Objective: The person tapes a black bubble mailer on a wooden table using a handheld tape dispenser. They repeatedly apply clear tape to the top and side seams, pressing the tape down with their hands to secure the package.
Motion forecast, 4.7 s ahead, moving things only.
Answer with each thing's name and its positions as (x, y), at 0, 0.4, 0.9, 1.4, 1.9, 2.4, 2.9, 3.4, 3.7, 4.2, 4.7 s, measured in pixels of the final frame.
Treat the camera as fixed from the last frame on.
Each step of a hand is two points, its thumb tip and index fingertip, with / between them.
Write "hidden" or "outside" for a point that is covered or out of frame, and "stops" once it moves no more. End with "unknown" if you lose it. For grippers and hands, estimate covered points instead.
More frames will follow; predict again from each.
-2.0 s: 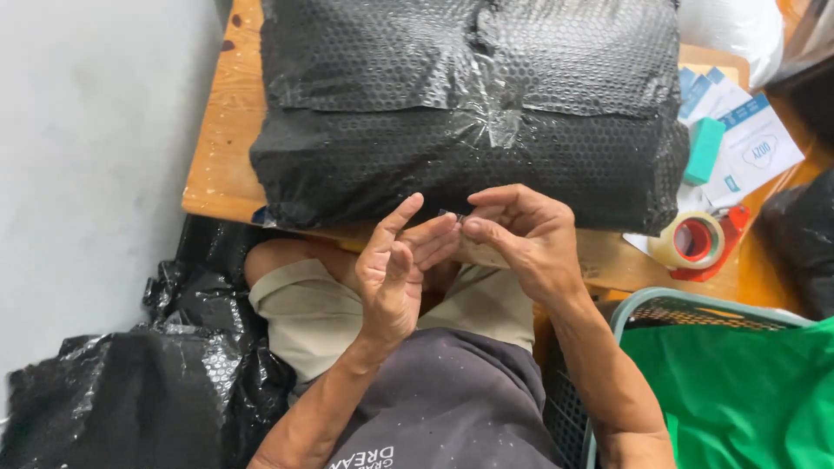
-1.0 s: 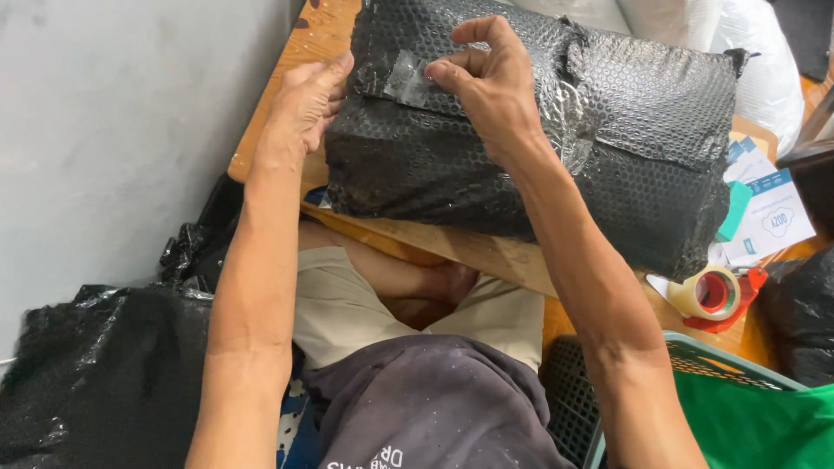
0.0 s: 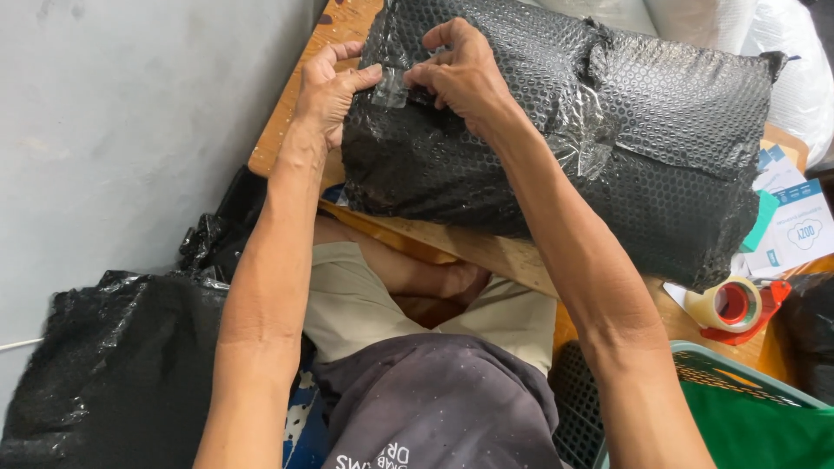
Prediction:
left hand: (382, 70)/(364, 47) (377, 67)/(365, 49) (395, 89)/(364, 55) (394, 67)/(394, 64) (423, 80)/(380, 58) (411, 110)/(401, 68) (397, 76)/(397, 63) (409, 76)/(396, 79) (421, 105)/(406, 79) (378, 55)/(349, 42) (514, 93)/(486, 35)
right hand: (409, 75)/(425, 48) (403, 81)/(422, 53) (415, 79)/(428, 46) (446, 88)/(466, 61) (445, 91)/(465, 66) (445, 95)/(465, 68) (444, 94)/(467, 67) (445, 95)/(467, 69) (446, 93)/(468, 70) (497, 72)/(488, 45) (575, 85)/(595, 47)

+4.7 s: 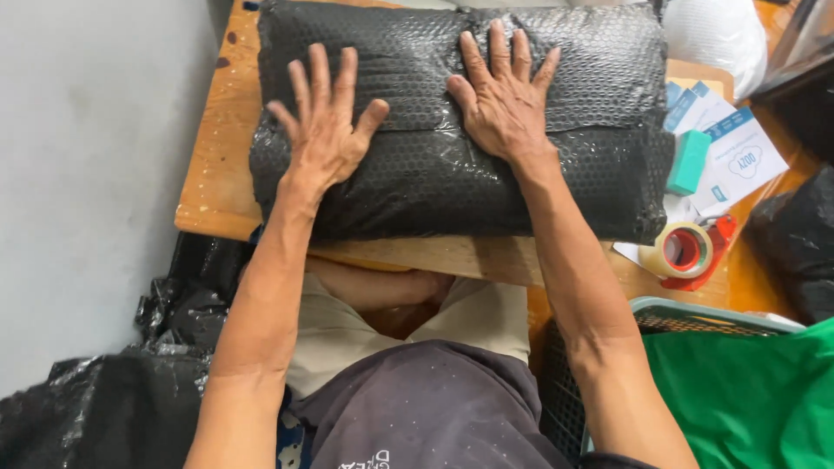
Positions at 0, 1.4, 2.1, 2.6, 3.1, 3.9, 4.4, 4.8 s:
black bubble mailer package: (463, 120) (457, 123) (452, 154) (457, 160) (481, 136) (488, 118) (489, 137) (500, 138)
left hand: (380, 103)/(348, 49) (437, 243)/(433, 245) (393, 210)/(343, 143) (415, 235)/(351, 145) (439, 222)/(371, 133) (536, 87)/(515, 28) (516, 107)/(489, 32) (518, 180)/(495, 95)
right hand: (450, 78)/(465, 35) (528, 70)/(554, 20) (448, 199)/(498, 125) (463, 230)/(536, 151) (474, 219)/(534, 125) (477, 107)/(542, 51) (492, 124)/(542, 61) (702, 249)/(741, 260)

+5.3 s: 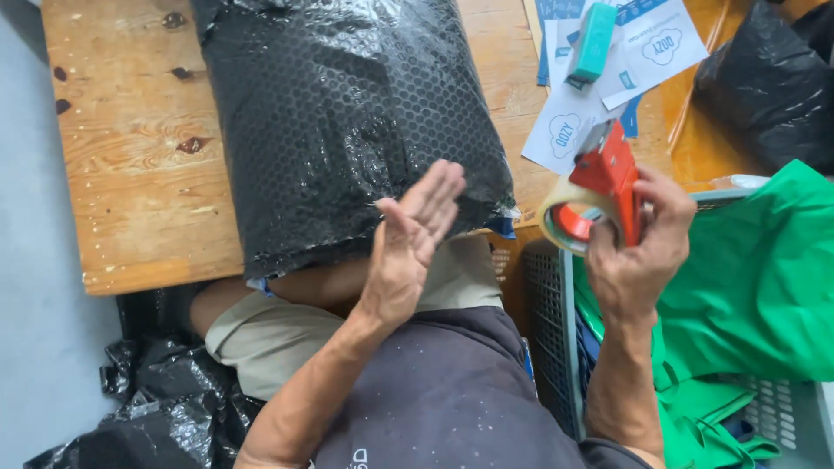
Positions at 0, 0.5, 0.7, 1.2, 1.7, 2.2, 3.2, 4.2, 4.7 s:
red tape dispenser with tape roll: (594, 195) (440, 277) (426, 282) (412, 284) (436, 312) (448, 316) (432, 305) (467, 281) (493, 281)
strip of clear tape: hidden hidden hidden hidden (347, 278) (372, 278) (367, 278) hidden hidden
left hand: (380, 211)/(442, 164) (400, 239)/(406, 214) (361, 237)/(377, 210) (363, 244)/(356, 214) (293, 236)/(282, 205) (338, 235)/(316, 194) (338, 246)/(299, 197) (549, 310)/(570, 285) (575, 303)/(601, 284)
right hand: (615, 226)/(635, 187) (460, 279)/(453, 250) (446, 282)/(435, 256) (430, 293)/(403, 275) (457, 324)/(431, 309) (460, 325)/(445, 308) (463, 318)/(425, 301) (488, 267)/(486, 269) (503, 275)/(501, 276)

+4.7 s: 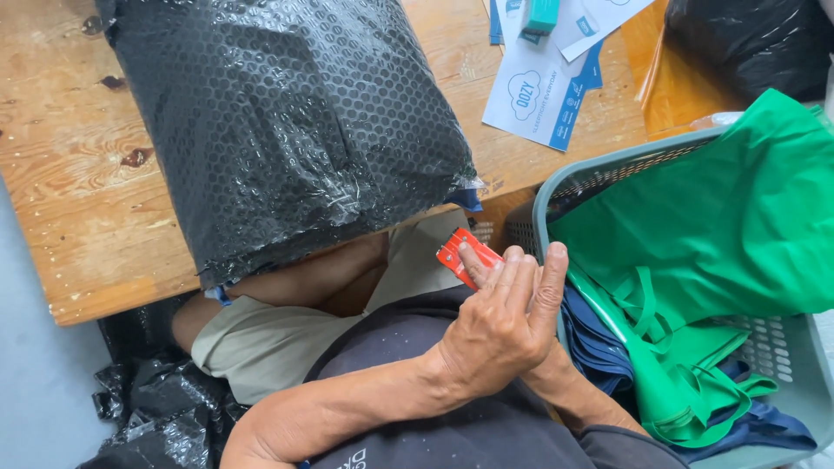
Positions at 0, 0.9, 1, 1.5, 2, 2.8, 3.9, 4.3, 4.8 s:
red tape dispenser with tape roll: (469, 258) (512, 270) (525, 242) (546, 99) (544, 106) stops
strip of clear tape: hidden hidden (462, 246) (366, 258) (386, 259) (365, 291) (448, 306) (437, 306) (429, 306)
left hand: (538, 271)/(559, 248) (513, 253)/(504, 190) (437, 222)/(422, 159) (276, 230)/(296, 177) (277, 242)/(328, 198) (254, 278)/(314, 236) (321, 252)/(321, 252) (305, 260)/(281, 271) (326, 240)/(304, 234)
right hand: (477, 250)/(476, 252) (507, 297)/(491, 256) (522, 261)/(534, 201) (561, 107)/(556, 79) (404, 298)/(435, 260) (419, 294)/(408, 295) (437, 285)/(430, 266) (426, 283)/(418, 258) (416, 285)/(405, 258)

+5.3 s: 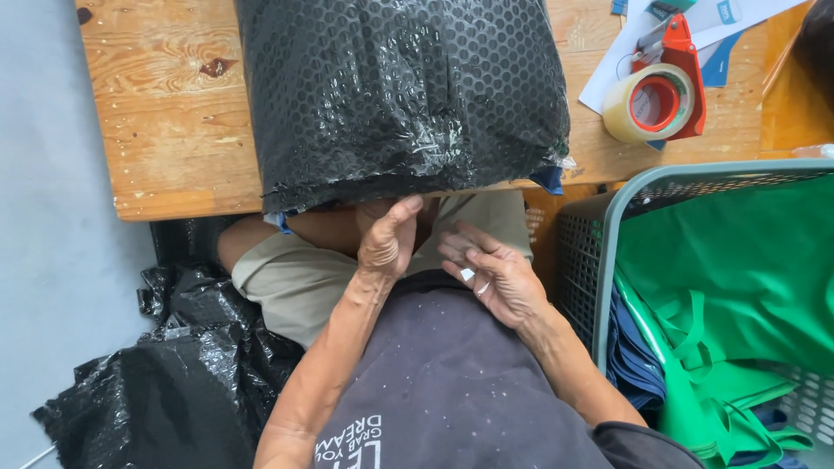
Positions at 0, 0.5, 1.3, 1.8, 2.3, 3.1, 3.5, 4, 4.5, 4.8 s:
black bubble mailer package: (401, 81) (410, 72) (415, 68) (411, 75) (403, 82) (385, 75) (378, 82) (375, 85) (368, 85) (355, 81)
strip of clear tape: (472, 276) (449, 242) (434, 224) (425, 222) (435, 221) (434, 221) (428, 218) (426, 217) (419, 208) (412, 193)
left hand: (424, 209)/(415, 187) (398, 127)/(392, 127) (406, 126)/(399, 153) (388, 158)/(392, 150) (393, 164)/(392, 149) (429, 150)/(426, 146) (429, 168)/(423, 169) (428, 160)/(420, 169) (402, 177)/(417, 170) (395, 186)/(405, 181)
right hand: (466, 254)/(457, 222) (452, 224)/(447, 186) (428, 188)/(435, 166) (423, 192)/(426, 176) (437, 225)/(453, 198) (441, 230)/(434, 213) (438, 223)/(444, 213) (434, 223)/(441, 212) (430, 214)/(436, 207) (425, 197)/(433, 190)

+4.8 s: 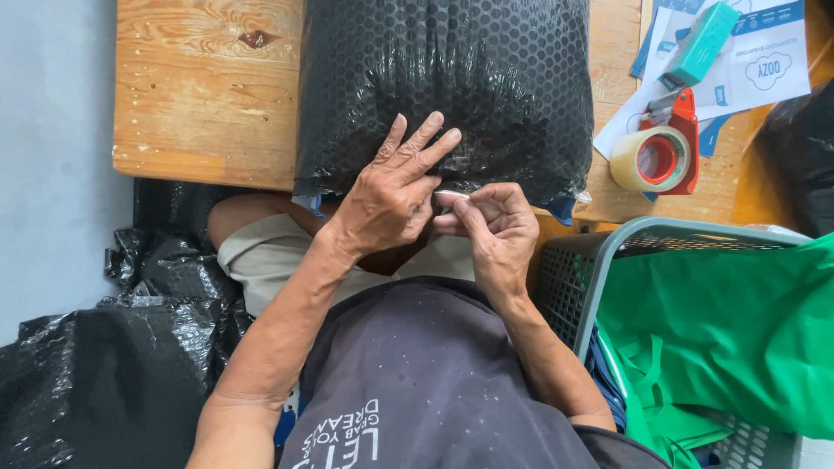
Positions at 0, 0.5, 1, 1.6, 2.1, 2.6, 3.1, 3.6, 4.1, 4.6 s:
black bubble mailer package: (444, 78) (442, 76) (445, 74) (449, 78) (450, 71) (452, 76) (452, 66) (453, 43) (449, 50) (451, 56)
strip of clear tape: (448, 195) (447, 167) (453, 148) hidden hidden hidden hidden hidden hidden hidden
left hand: (432, 186)/(442, 183) (450, 167)/(434, 175) (445, 144)/(445, 153) (448, 140)/(453, 147) (437, 148)/(448, 122) (455, 194)/(442, 184) (436, 197)/(430, 185) (452, 177)/(455, 163) (447, 180)/(450, 161) (426, 156)/(432, 145)
right hand: (460, 201)/(470, 196) (467, 173)/(483, 161) (463, 142)/(524, 92) (452, 162)/(523, 91) (458, 161)/(523, 90) (445, 142)/(530, 86) (441, 159)/(533, 82) (467, 69)/outside (429, 152)/(485, 43) (436, 158)/(509, 58)

